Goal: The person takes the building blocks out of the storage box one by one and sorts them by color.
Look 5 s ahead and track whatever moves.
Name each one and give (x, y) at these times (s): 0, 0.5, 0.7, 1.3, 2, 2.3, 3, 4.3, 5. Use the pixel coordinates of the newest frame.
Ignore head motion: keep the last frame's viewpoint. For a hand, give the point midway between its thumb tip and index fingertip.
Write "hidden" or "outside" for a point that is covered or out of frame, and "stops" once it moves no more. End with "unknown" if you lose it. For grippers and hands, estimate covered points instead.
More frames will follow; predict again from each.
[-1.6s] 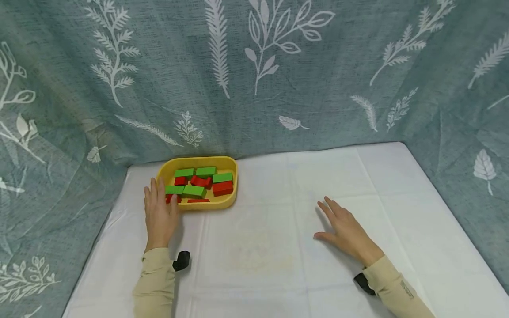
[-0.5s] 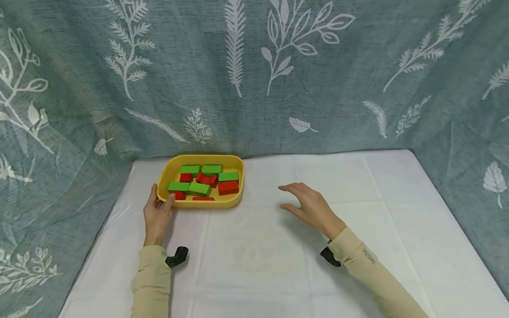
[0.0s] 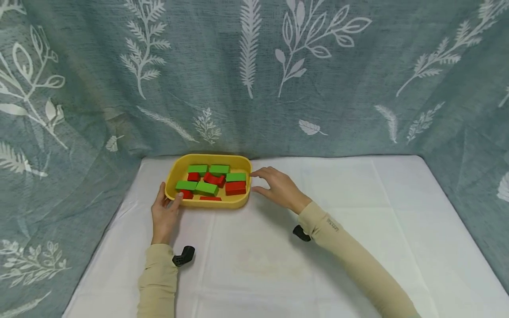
green rectangular block: (235, 177) (235, 177) (232, 177) (233, 177) (265, 165) (274, 175) stops
green rectangular block: (207, 189) (207, 189) (207, 189) (207, 189) (207, 189) (207, 189) (207, 189) (204, 189) (220, 178)
right hand: (242, 182) (227, 175) (228, 176) (224, 172) (258, 164) (267, 172) (271, 176) (201, 185) (213, 171)

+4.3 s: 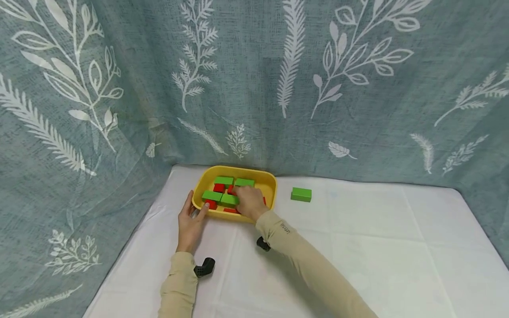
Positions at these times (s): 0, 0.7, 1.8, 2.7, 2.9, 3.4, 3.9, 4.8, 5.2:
green rectangular block: (229, 201) (246, 190) (310, 187) (327, 194) stops
green rectangular block: (212, 196) (212, 196) (212, 196) (212, 196) (212, 196) (212, 196) (212, 196) (213, 196) (223, 193)
right hand: (226, 196) (240, 184) (304, 180) (321, 189) (320, 186) (288, 177) (229, 187) (210, 192) (215, 187)

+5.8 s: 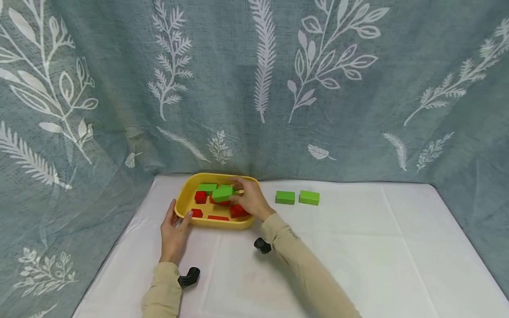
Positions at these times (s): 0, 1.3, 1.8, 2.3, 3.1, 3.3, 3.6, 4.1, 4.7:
green rectangular block: (223, 193) (336, 199) stops
green rectangular block: (229, 189) (229, 189) (229, 189) (229, 189) (228, 190) (227, 190) (227, 189) (235, 186) (250, 185)
right hand: (220, 188) (333, 192) (334, 195) (307, 182) (222, 190) (221, 190) (222, 187) (230, 181) (246, 181)

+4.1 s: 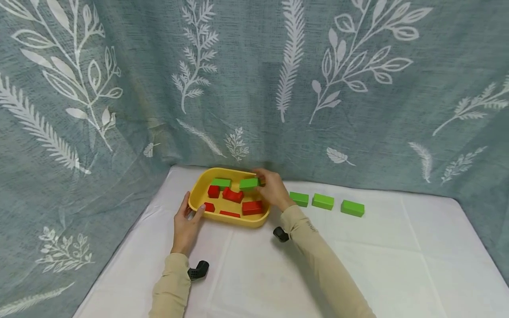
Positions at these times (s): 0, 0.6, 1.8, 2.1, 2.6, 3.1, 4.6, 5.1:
green rectangular block: (249, 184) (264, 184) (348, 198) (373, 208) (388, 217) stops
right hand: (244, 179) (260, 179) (341, 193) (366, 201) (380, 210) (347, 192) (220, 182) (213, 185)

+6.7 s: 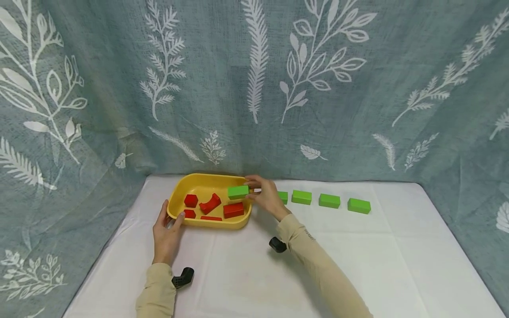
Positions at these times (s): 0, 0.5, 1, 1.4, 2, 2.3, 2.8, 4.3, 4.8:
green rectangular block: (238, 192) (283, 192) (346, 202) (389, 208) stops
red rectangular block: (234, 210) (234, 210) (234, 210) (234, 210) (234, 210) (234, 210) (233, 209) (275, 223) (276, 222)
right hand: (235, 186) (280, 187) unknown

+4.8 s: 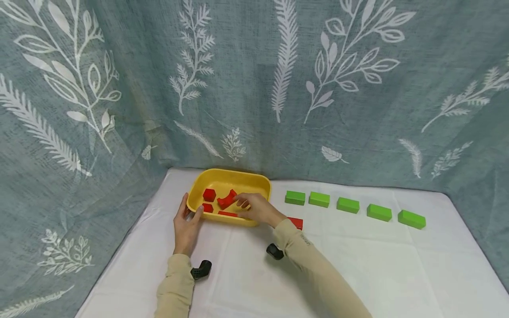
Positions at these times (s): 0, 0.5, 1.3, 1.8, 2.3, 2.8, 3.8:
thin red bar block: (227, 214) (229, 212) (265, 201) (315, 214) (318, 225) stops
right hand: (228, 207) (224, 206) (261, 195) (308, 209) (313, 218) (277, 200) (223, 195)

